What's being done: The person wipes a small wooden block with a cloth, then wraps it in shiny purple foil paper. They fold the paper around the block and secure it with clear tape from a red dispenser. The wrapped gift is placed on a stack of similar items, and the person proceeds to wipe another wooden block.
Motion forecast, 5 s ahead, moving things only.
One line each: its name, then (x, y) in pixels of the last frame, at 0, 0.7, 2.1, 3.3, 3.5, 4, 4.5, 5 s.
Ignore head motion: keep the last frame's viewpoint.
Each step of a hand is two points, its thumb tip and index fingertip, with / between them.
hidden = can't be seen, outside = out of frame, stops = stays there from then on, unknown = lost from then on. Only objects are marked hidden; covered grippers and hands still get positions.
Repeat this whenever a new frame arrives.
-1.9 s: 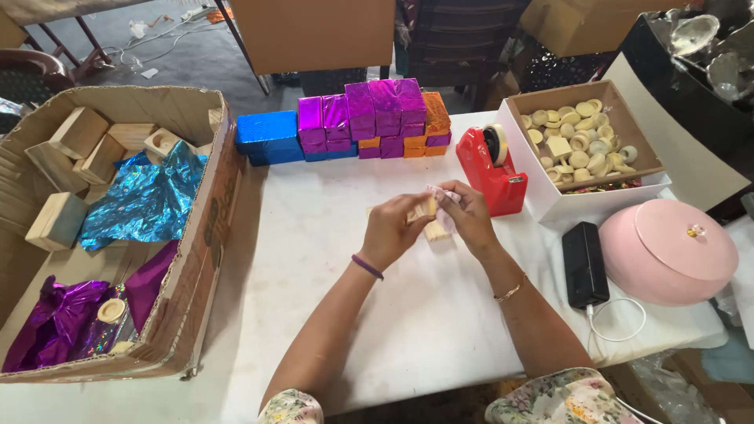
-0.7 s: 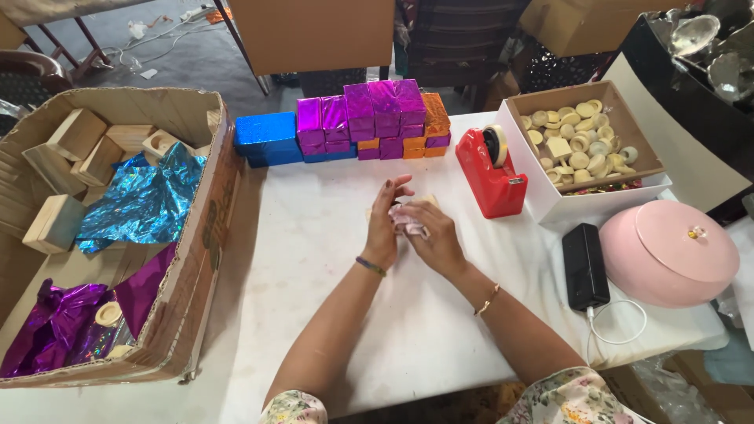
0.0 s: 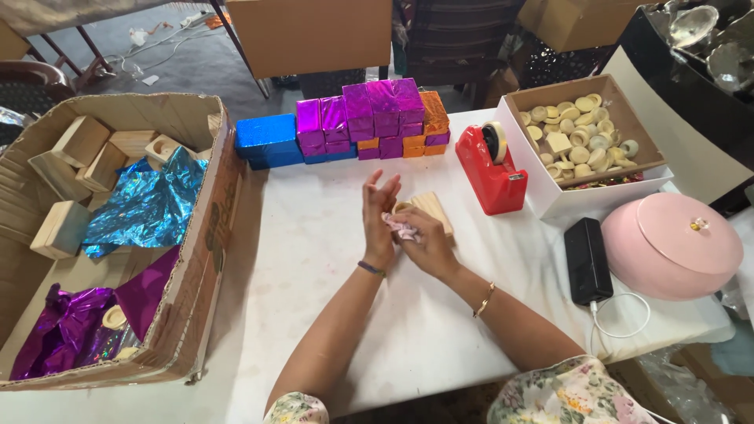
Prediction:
small pale pink cloth: (401, 227) (410, 214) (416, 233) (408, 228) (412, 223) (419, 211) (426, 199) (432, 200)
left hand: (367, 189)/(380, 170) (391, 188)/(392, 175) (404, 210)/(407, 178) (395, 196)/(373, 166) (382, 191)/(395, 181) (439, 222)/(441, 192) unknown
right hand: (397, 234)/(392, 218) (401, 221)/(403, 210) (407, 223)/(396, 212) (409, 238)/(395, 216) (410, 236)/(396, 215) (423, 214)/(417, 197) (418, 201)/(417, 186) (426, 201)/(421, 182)

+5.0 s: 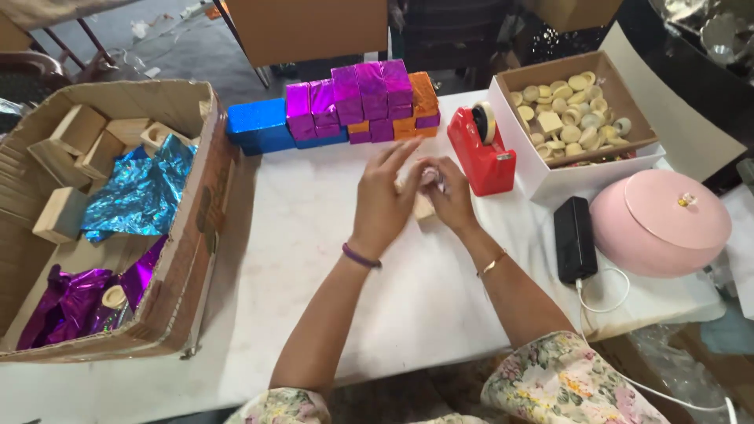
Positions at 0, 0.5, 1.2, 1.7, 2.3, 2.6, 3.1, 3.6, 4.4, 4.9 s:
small pale pink cloth: (432, 179) (415, 195) (428, 202) (427, 202) (441, 184) (455, 186) (425, 241) (541, 152) hidden hidden
wooden block with two round holes: (384, 196) (384, 196) (384, 196) (384, 196) (384, 196) (392, 196) (396, 207) (397, 201) stops
plain wooden block lid: (423, 208) (423, 208) (423, 208) (423, 208) (423, 208) (423, 208) (392, 194) stops
left hand: (422, 169)/(419, 140) (394, 189)/(400, 176) (407, 194)/(408, 179) (408, 197)/(408, 179) (405, 200)/(398, 175) (401, 202)/(394, 185) (393, 196)/(382, 175) (399, 210)/(387, 182) (398, 202)/(383, 171) (162, 192)/(128, 202)
right hand: (427, 180)/(422, 161) (415, 196)/(408, 179) (415, 188)/(417, 174) (415, 186)/(414, 179) (441, 167)/(436, 158) (453, 173)/(451, 163) (409, 232)/(405, 221) (519, 145)/(529, 134) (517, 153)/(520, 163) (498, 148)/(501, 147)

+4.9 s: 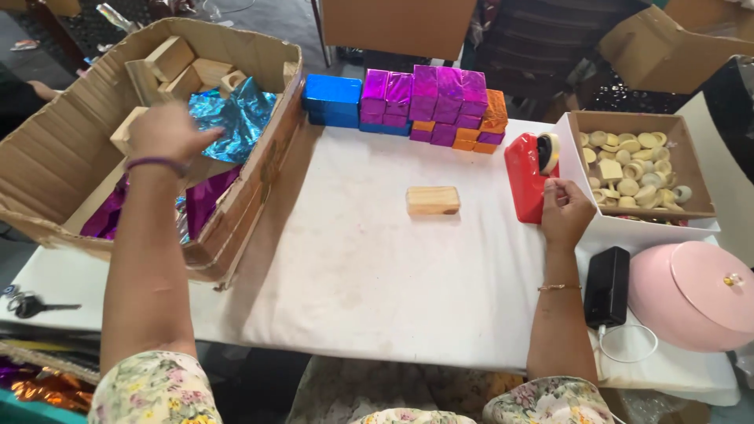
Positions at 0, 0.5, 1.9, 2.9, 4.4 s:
wooden block with two round holes: (434, 208) (434, 208) (443, 213) (469, 212) (432, 226)
plain wooden block lid: (432, 197) (432, 197) (443, 203) (472, 204) (434, 216)
purple foil sheet with holographic silver back: (200, 207) (214, 211) (402, 215) (417, 217) (438, 218)
left hand: (230, 139)/(198, 141) (221, 193)/(215, 173) (408, 251)/(408, 236) (427, 250)/(419, 195) (426, 231)/(426, 198)
right hand: (548, 179)/(552, 179) (535, 186)/(538, 187) (453, 228)/(460, 194) (471, 225)/(492, 207) (453, 242)/(459, 194)

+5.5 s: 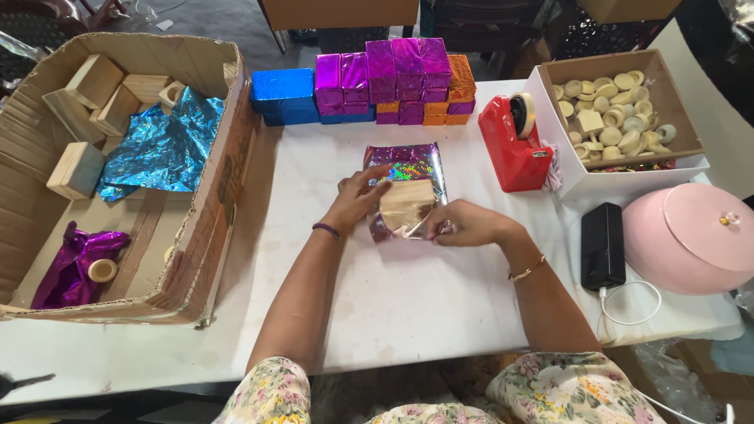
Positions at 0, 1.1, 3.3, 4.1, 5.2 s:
purple foil sheet with holographic silver back: (405, 193) (404, 181) (396, 175) (409, 172) (398, 176)
left hand: (393, 190)/(389, 169) (375, 204)/(369, 174) outside (402, 205)/(403, 177) (390, 202)/(374, 165)
right hand: (438, 242)/(435, 238) (422, 188)/(425, 158) (414, 182)/(418, 154) (432, 169)/(434, 150) (409, 208)/(412, 175)

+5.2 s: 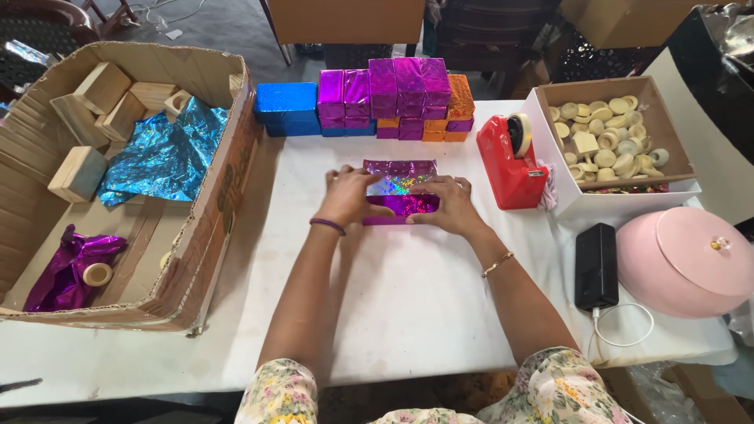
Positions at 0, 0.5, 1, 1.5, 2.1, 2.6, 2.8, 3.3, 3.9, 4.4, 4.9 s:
purple foil sheet with holographic silver back: (398, 194) (406, 191) (410, 193) (408, 194) (407, 194) (407, 193) (408, 193) (411, 195) (417, 208) stops
piece of clear tape: hidden hidden hidden (533, 159) (533, 157) (541, 172) (543, 174) (546, 191) (465, 194) (421, 212) (418, 216)
left hand: (390, 219)/(375, 182) (406, 224)/(402, 197) (403, 225)/(400, 199) (402, 227)/(400, 197) (401, 226)/(399, 196) (400, 226)/(398, 198) (402, 227)/(398, 199) (403, 227)/(395, 208) (409, 245)/(412, 216) stops
right hand: (408, 225)/(412, 193) (411, 222)/(416, 190) (541, 164)/(545, 165) (539, 162)/(543, 165) (540, 167)/(540, 164) (536, 179)/(547, 170) (538, 179)/(548, 177) (541, 192)/(546, 189) (463, 205)/(463, 201) (426, 210)/(423, 210) (420, 213)/(424, 205)

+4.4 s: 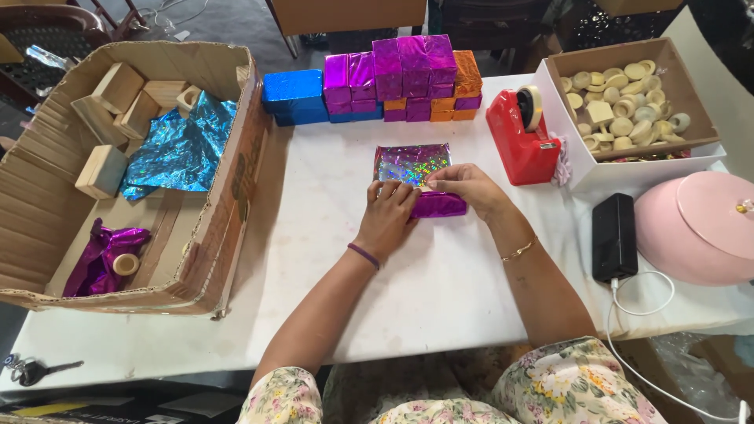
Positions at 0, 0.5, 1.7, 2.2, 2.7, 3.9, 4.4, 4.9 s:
purple foil sheet with holographic silver back: (418, 181) (417, 183) (413, 182) (413, 182) (432, 195) (427, 175) stops
left hand: (415, 218)/(418, 190) (415, 219)/(418, 192) (401, 155)/(394, 138) (402, 152)/(397, 147) (409, 207)/(409, 205) (400, 190)/(404, 187) (411, 194)/(410, 180) (407, 192)/(409, 184)
right hand: (431, 183)/(428, 183) (426, 187)/(429, 180) (440, 181)/(448, 145) (441, 187)/(461, 134) (443, 221)/(434, 167) (451, 185)/(442, 171) (451, 184)/(441, 164) (446, 186)/(442, 163)

